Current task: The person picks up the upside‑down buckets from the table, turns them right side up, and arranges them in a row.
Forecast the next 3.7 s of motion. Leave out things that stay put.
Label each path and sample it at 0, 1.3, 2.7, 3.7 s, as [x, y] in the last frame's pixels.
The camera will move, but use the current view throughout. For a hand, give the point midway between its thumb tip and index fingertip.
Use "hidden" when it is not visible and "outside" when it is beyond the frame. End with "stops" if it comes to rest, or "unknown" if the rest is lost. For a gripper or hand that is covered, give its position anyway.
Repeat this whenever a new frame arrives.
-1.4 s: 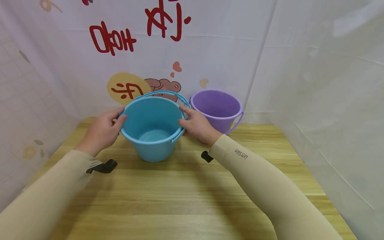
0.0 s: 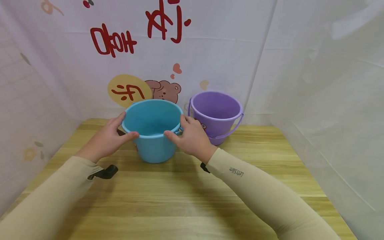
blue plastic bucket: [154, 130] [158, 120] [162, 118] [163, 118]
left hand: [131, 122] [139, 110] [142, 108] [144, 108]
right hand: [174, 124] [175, 114] [178, 112] [179, 111]

